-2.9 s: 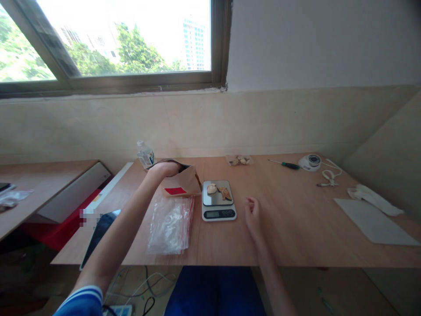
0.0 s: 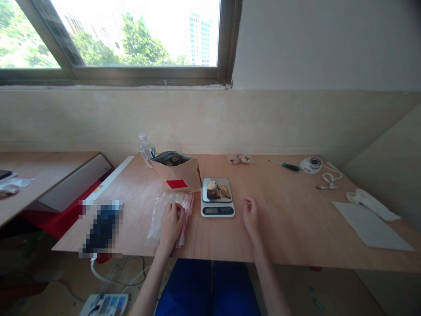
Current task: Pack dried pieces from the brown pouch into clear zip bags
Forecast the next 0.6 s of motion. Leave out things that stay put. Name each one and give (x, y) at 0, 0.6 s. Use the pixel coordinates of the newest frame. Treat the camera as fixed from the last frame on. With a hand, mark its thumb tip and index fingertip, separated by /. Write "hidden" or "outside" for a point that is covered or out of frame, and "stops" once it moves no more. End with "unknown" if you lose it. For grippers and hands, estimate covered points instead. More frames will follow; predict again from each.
left hand: (182, 209)/(183, 210) (155, 164)/(156, 156)

